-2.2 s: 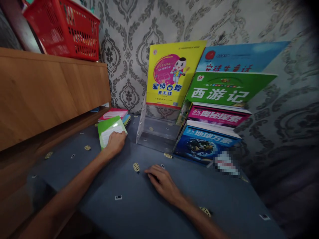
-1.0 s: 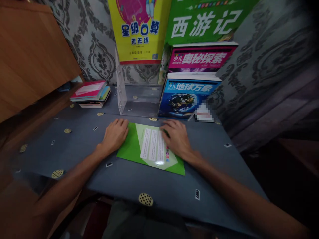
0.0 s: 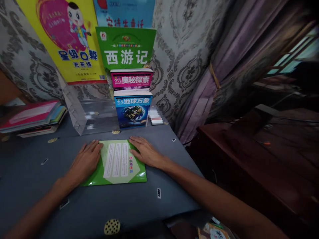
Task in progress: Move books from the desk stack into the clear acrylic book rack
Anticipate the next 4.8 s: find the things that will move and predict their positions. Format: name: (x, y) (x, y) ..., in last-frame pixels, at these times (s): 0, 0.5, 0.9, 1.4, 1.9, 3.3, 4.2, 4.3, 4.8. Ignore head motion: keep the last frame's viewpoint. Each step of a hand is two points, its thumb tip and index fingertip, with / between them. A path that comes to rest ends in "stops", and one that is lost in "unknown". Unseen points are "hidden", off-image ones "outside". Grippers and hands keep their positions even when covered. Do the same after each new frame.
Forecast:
green picture puzzle book: (116, 162) (117, 159) (117, 160) (117, 155) (107, 172) (109, 174) (105, 172) stops
left hand: (98, 152)/(103, 146) (110, 150)/(111, 141) (112, 183)/(115, 157) (111, 174)/(111, 171) (93, 148)/(88, 156) (104, 149)/(109, 146) (134, 160)/(130, 155) (134, 159)/(129, 156) (133, 157)/(129, 158)
right hand: (130, 150)/(127, 140) (131, 149)/(127, 140) (133, 146)/(130, 140) (131, 144)/(129, 143) (140, 128)/(131, 144) (133, 149)/(124, 145) (146, 146)/(139, 144) (146, 146)/(139, 143) (147, 144)/(140, 141)

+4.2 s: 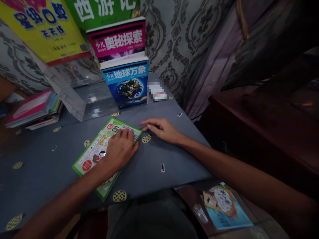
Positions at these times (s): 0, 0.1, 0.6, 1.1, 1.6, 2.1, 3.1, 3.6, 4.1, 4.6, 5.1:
green picture puzzle book: (108, 154) (107, 155) (108, 155) (108, 155) (107, 149) (103, 144) (100, 145) (100, 145) (99, 145) (100, 146) (102, 145)
left hand: (136, 140)/(131, 137) (135, 139)/(131, 138) (134, 137)/(131, 140) (131, 141)/(130, 138) (111, 137)/(113, 129) (109, 146)/(114, 137) (113, 176)/(116, 161) (112, 174)/(117, 162) (110, 172)/(117, 161) (110, 176)/(117, 162) (88, 167)/(97, 154)
right hand: (147, 125)/(139, 124) (147, 125)/(139, 123) (148, 123)/(140, 121) (143, 135)/(136, 134) (128, 129)/(122, 125) (124, 127)/(119, 122) (126, 177)/(118, 176) (129, 167)/(112, 163) (129, 167)/(116, 164) (125, 181)/(112, 181) (123, 186)/(113, 190)

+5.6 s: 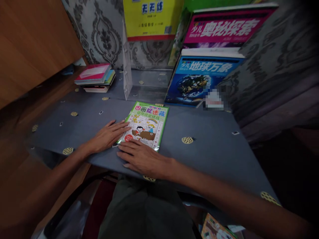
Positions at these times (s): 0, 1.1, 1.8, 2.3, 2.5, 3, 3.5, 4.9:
green picture puzzle book: (144, 125) (142, 129) (144, 128) (150, 124) (155, 115) (156, 103) stops
left hand: (121, 135)/(130, 129) (123, 132)/(130, 126) (139, 114)/(139, 111) (137, 109)/(137, 103) (134, 102)/(135, 96) (139, 104)/(143, 101) (142, 111)/(145, 107) (142, 109)/(144, 107)
right hand: (123, 167)/(118, 156) (157, 120)/(156, 111) (154, 140)/(156, 122) (167, 124)/(160, 120) (176, 117)/(166, 118) (173, 115)/(172, 122) (170, 119)/(170, 125) (170, 118)/(168, 124)

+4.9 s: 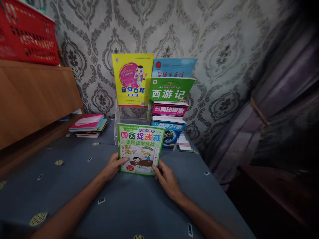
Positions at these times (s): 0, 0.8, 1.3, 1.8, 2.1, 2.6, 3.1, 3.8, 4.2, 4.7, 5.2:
green picture puzzle book: (141, 151) (140, 154) (138, 151) (131, 136) (129, 125) (132, 107) (132, 89) (128, 95) (129, 94) (130, 91) (133, 98)
left hand: (129, 158)/(131, 154) (121, 152)/(122, 156) (121, 149)/(121, 154) (115, 134)/(115, 137) (113, 124)/(115, 125) (110, 106)/(111, 108) (110, 91)/(111, 91) (113, 98)/(114, 97) unknown
right hand: (152, 165)/(152, 170) (159, 156)/(159, 162) (156, 153)/(159, 162) (148, 140)/(151, 148) (146, 130)/(146, 136) (148, 113)/(146, 116) (147, 93)/(145, 94) (143, 98)/(143, 101) (143, 95)/(144, 98) (144, 95)/(144, 96) (145, 93)/(143, 92)

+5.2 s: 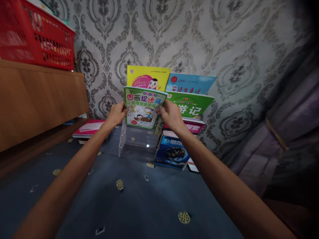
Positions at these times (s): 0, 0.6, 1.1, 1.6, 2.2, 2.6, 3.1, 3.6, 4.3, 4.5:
pink picture puzzle book: (88, 128) (88, 128) (88, 128) (88, 128) (88, 128) (88, 128) (94, 130) (95, 133) (95, 153) (96, 160)
left hand: (127, 110)/(127, 110) (128, 109)/(128, 110) (127, 110)/(126, 110) (127, 109)/(126, 107) (125, 113)/(126, 112) (107, 133)/(106, 127) (99, 139)/(96, 130) (89, 143)/(93, 136) (90, 166)/(94, 164) (92, 175)/(96, 170)
right hand: (157, 107)/(155, 105) (152, 117)/(145, 108) (146, 124)/(141, 115) (147, 124)/(141, 115) (149, 129)/(143, 121) (140, 161)/(132, 156) (134, 185)/(127, 181) (134, 186)/(127, 184) stops

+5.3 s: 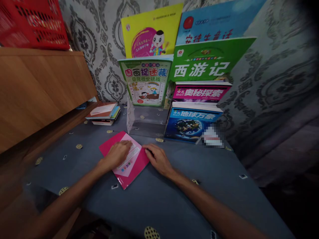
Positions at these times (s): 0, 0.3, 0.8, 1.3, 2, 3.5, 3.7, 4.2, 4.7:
pink picture puzzle book: (125, 157) (126, 158) (146, 169) (145, 167) (146, 168) (146, 167) (149, 165) (148, 166) (153, 156)
left hand: (128, 149)/(133, 146) (118, 138)/(121, 137) (128, 149)/(126, 150) (128, 151)/(132, 150) (122, 148)/(127, 145) (123, 148)/(127, 144) (130, 156)/(130, 148) (143, 185)/(146, 174) (137, 152)/(127, 162)
right hand: (146, 150)/(140, 149) (142, 155)/(138, 155) (138, 160)/(135, 158) (142, 168)/(143, 153) (158, 168)/(156, 157) (157, 165)/(153, 153) (162, 153)/(157, 147) (162, 158)/(159, 149) (185, 148)/(173, 139)

